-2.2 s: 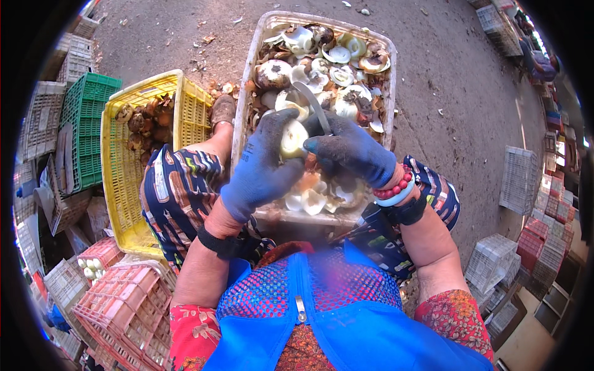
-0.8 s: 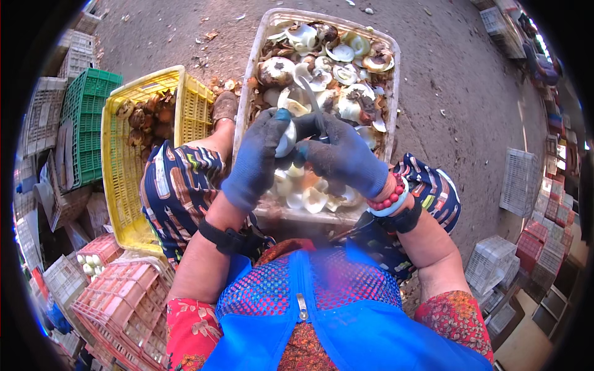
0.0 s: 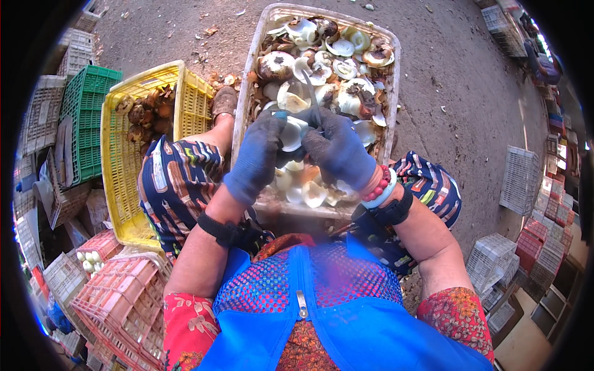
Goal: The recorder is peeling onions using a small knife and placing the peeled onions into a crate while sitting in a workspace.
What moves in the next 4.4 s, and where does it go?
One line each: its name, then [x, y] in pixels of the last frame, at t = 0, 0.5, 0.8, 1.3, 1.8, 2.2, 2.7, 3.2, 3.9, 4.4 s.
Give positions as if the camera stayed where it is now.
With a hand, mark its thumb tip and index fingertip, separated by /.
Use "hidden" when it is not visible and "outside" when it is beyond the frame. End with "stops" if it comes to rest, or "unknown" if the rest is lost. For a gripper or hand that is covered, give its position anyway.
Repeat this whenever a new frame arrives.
small curved knife: [312, 96] hidden hidden hidden [333, 106] [307, 123] [291, 138] [272, 149] [293, 146] [310, 145]
white onion piece: hidden hidden hidden hidden [320, 140] [300, 161] [260, 136] [269, 132] [271, 151] [258, 139]
left hand: [298, 149]/[297, 125] [284, 131]/[299, 110] [275, 118]/[293, 101] unknown
right hand: [305, 133]/[294, 125] [314, 119]/[308, 107] [350, 92]/[348, 83] [295, 166]/[284, 139] [330, 134]/[303, 129] [313, 132]/[304, 166] [300, 145]/[293, 124] [290, 151]/[281, 119] [321, 110]/[325, 103] [301, 154]/[306, 153]

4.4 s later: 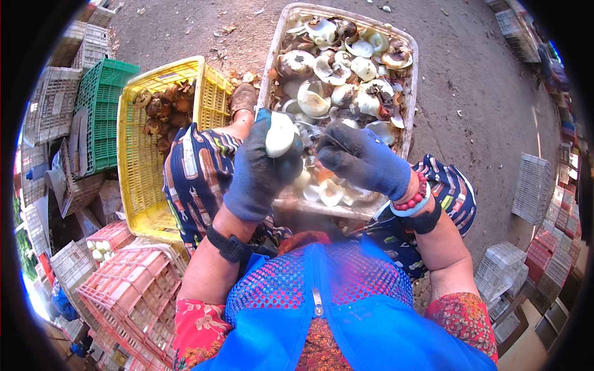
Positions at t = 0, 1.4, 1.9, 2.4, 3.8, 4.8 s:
small curved knife: [332, 142] [323, 144] [325, 163] [323, 130] hidden [358, 76]
white onion piece: [280, 134] [291, 150] [292, 164] [294, 145] hidden hidden
left hand: [265, 115]/[291, 126] [305, 158]/[314, 152] [306, 165]/[314, 154] [310, 160]/[320, 144] [206, 136]/[196, 128] [314, 112]/[322, 97]
right hand: [323, 150]/[327, 150] [334, 161]/[348, 196] [329, 178]/[355, 211] [340, 187]/[333, 171] [316, 116]/[324, 90] [344, 92]/[334, 94]

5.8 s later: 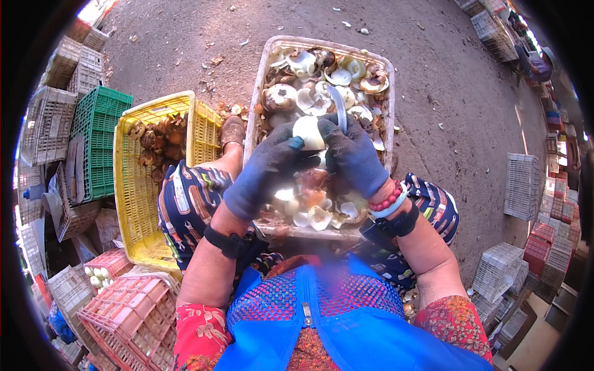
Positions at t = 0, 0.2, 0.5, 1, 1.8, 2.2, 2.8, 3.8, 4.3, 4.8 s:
small curved knife: [340, 109] [333, 117] [336, 122] [355, 109] [336, 117] [324, 132] [320, 137] [350, 114] [338, 116] [343, 115]
large white onion piece: [309, 134] [310, 136] [312, 146] [327, 140] [296, 132] [296, 134] [287, 144] [279, 147] [286, 140] [318, 137]
left hand: [312, 156]/[314, 130] [317, 157]/[316, 123] [322, 166]/[318, 128] [296, 151]/[300, 127] [297, 139]/[300, 124] [287, 137]/[307, 133] [304, 159]/[296, 134] [293, 161]/[296, 141] [298, 145]/[301, 135] [318, 152]/[313, 136]
right hand: [327, 123]/[316, 126] [315, 143]/[315, 126] [310, 169]/[314, 130] [343, 129]/[324, 116] [324, 139]/[317, 141] [328, 150]/[325, 134] [331, 151]/[318, 162] [338, 140]/[325, 130] [331, 132]/[327, 110] [326, 129]/[320, 117]

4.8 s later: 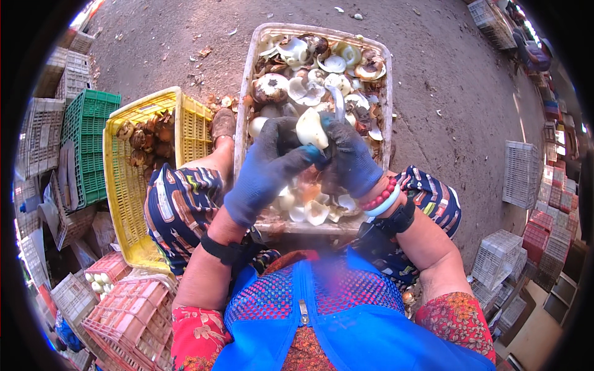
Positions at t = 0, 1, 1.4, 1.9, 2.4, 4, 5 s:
small curved knife: [338, 105] [317, 124] [328, 150] [305, 146] hidden [346, 115] [326, 140]
large white onion piece: [312, 130] [288, 134] [293, 146] [295, 168] [298, 161] [298, 136] [261, 114]
left hand: [312, 147]/[306, 129] [291, 145]/[295, 126] [289, 149]/[303, 139] [295, 173]/[307, 159] [297, 175]/[310, 165] [304, 151]/[301, 120] [269, 126]/[264, 110]
right hand: [320, 121]/[314, 107] [322, 139]/[317, 115] [331, 149]/[322, 127] [313, 163]/[302, 137] [307, 152]/[301, 130] [326, 139]/[326, 97] [313, 164]/[319, 145]

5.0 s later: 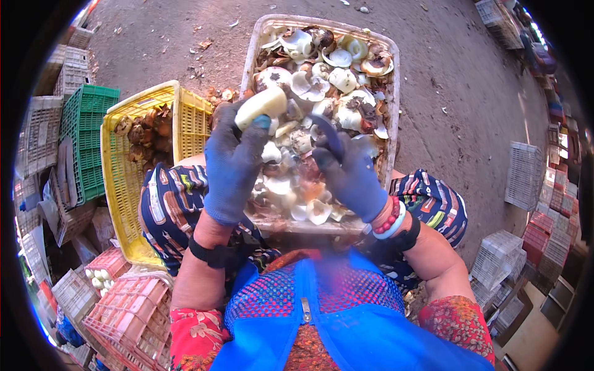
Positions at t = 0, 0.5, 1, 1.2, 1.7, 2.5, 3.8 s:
small curved knife: [329, 135] [343, 125] [362, 104] [357, 97] [350, 107] [348, 113] [340, 108]
large white onion piece: [261, 108] [313, 163] [353, 144] [342, 137] [323, 156] [321, 157] [303, 142]
left hand: [269, 121]/[264, 103] [306, 188]/[319, 154] [276, 146]/[319, 140] [274, 142]/[302, 141] [84, 363]/[82, 362] [316, 184]/[324, 132] [297, 153]/[316, 127]
right hand: [316, 160]/[322, 140] [325, 179]/[307, 148] [374, 131]/[325, 135] [366, 125]/[323, 126] [336, 169]/[312, 134] [344, 158]/[320, 98] [332, 132]/[315, 118]

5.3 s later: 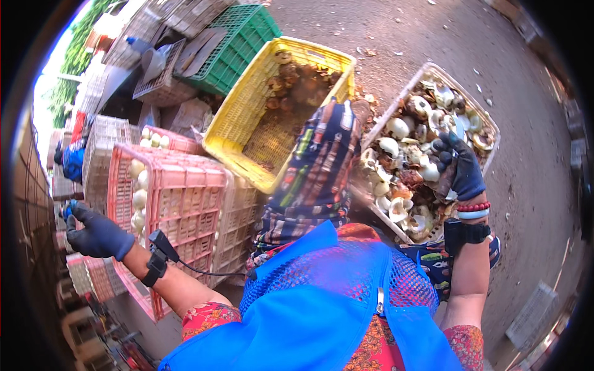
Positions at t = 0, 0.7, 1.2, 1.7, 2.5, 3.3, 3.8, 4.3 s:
small curved knife: [457, 130] [439, 133] [433, 127] [438, 109] [469, 131] [440, 148] [445, 145] [465, 128]
brown unpeeled onion: hidden [309, 134] [282, 146] [331, 57] [432, 123] [423, 134] [435, 128] [434, 131]
left hand: [74, 196]/[76, 208] [309, 141]/[305, 132] [279, 141]/[277, 140] [323, 51]/[339, 43] [434, 136]/[447, 112] [429, 144]/[441, 123] [441, 121]/[436, 126] [441, 118]/[437, 129]
right hand: [452, 136]/[441, 136] [449, 137]/[430, 135] [438, 133]/[420, 133] [429, 125]/[419, 122] [471, 146]/[455, 142] [437, 153]/[423, 168] [437, 146]/[431, 148] [443, 138]/[465, 118]

